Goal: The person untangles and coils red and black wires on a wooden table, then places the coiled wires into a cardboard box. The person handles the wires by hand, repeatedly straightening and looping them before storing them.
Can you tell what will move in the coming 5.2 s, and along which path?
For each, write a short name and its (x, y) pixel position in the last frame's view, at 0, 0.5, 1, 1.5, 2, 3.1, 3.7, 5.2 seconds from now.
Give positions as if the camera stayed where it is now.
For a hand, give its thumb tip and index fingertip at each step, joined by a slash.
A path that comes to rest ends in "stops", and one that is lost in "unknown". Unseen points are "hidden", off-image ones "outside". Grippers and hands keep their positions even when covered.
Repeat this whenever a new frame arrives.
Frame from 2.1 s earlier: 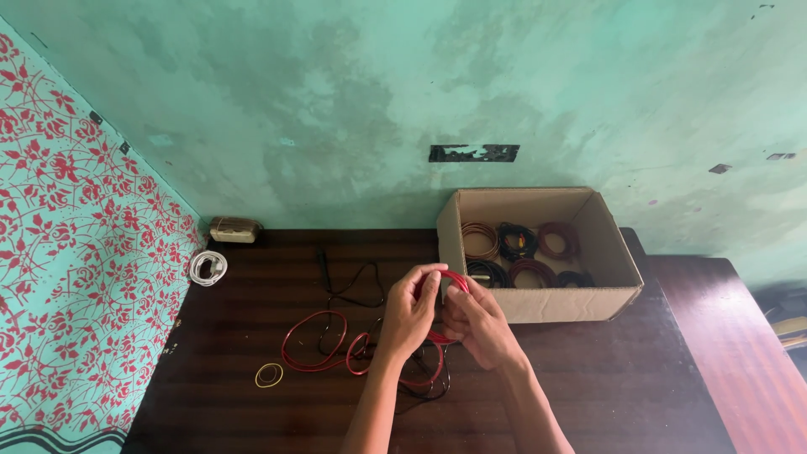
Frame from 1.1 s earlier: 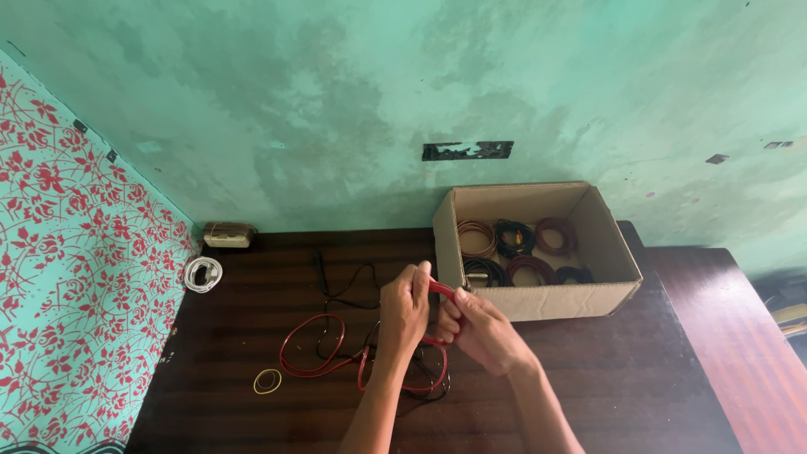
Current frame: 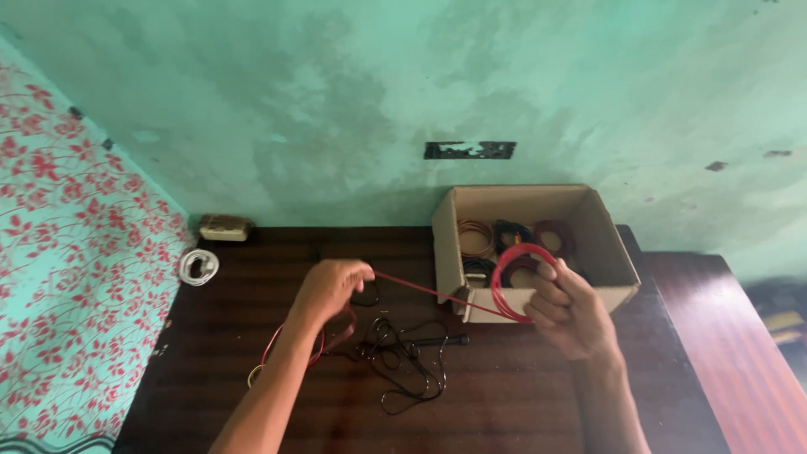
red wire: (514, 282) (510, 293) (543, 285) (647, 282) (478, 230) (523, 262) (467, 287) (444, 276)
left hand: (364, 274)/(372, 272) (395, 234)/(383, 232) (350, 202)/(345, 207) (294, 217)/(289, 218) (422, 263)/(420, 253) (353, 256)/(343, 264) (384, 217)/(388, 223) (441, 236)/(440, 244)
right hand: (562, 260)/(553, 276) (537, 275)/(535, 301) (576, 279)/(556, 276) (668, 258)/(650, 275) (513, 210)/(499, 225) (573, 251)/(564, 280) (490, 277)/(490, 300) (470, 251)/(456, 269)

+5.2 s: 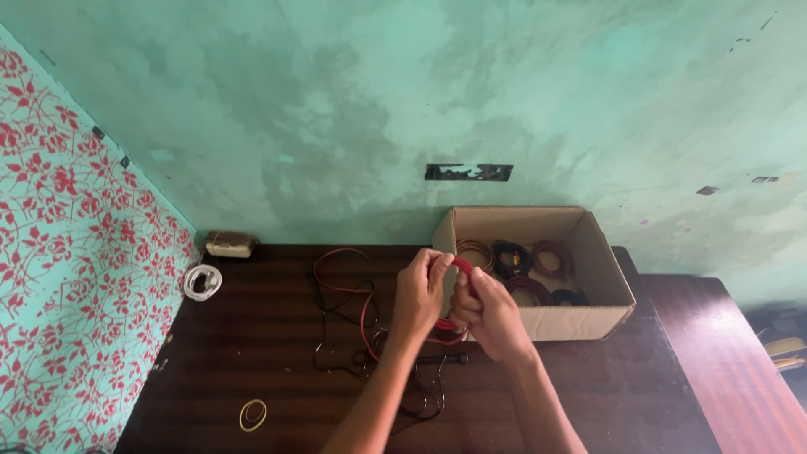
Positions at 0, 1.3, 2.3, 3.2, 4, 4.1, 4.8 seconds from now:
red wire: (451, 293) (556, 280) (471, 283) (505, 267) (481, 284) (478, 280) (472, 284)
left hand: (449, 253)/(447, 261) (372, 288)/(377, 285) (422, 274)/(431, 264) (448, 310)/(449, 318) (423, 246)/(431, 242) (443, 270)/(448, 262) (460, 310)/(465, 297)
right hand: (477, 268)/(463, 286) (605, 261)/(590, 279) (485, 261)/(472, 282) (552, 251)/(535, 268) (494, 288)/(475, 303) (492, 286)/(472, 299) (486, 281)/(470, 295)

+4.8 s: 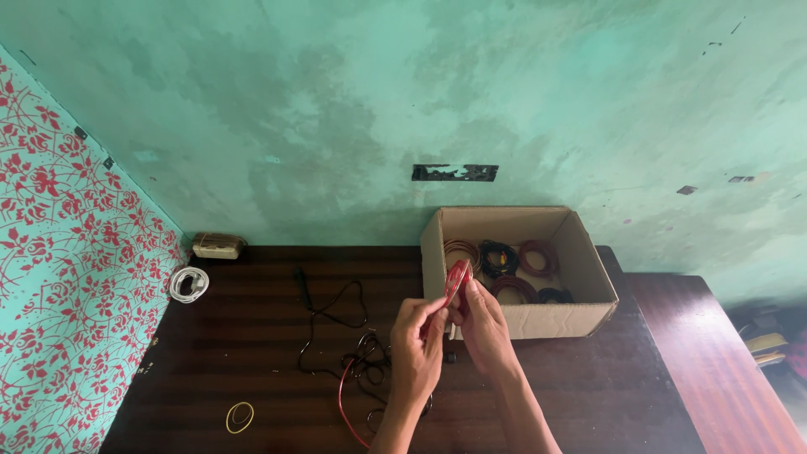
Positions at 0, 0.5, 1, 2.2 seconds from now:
red wire: (456, 285) (457, 287) (448, 301) (439, 309)
left hand: (445, 311)/(449, 298) (446, 321)/(450, 307) (425, 295)/(420, 276) (421, 265)/(425, 286)
right hand: (471, 282)/(455, 296) (473, 281)/(453, 288) (482, 285)/(468, 301) (454, 292)/(455, 312)

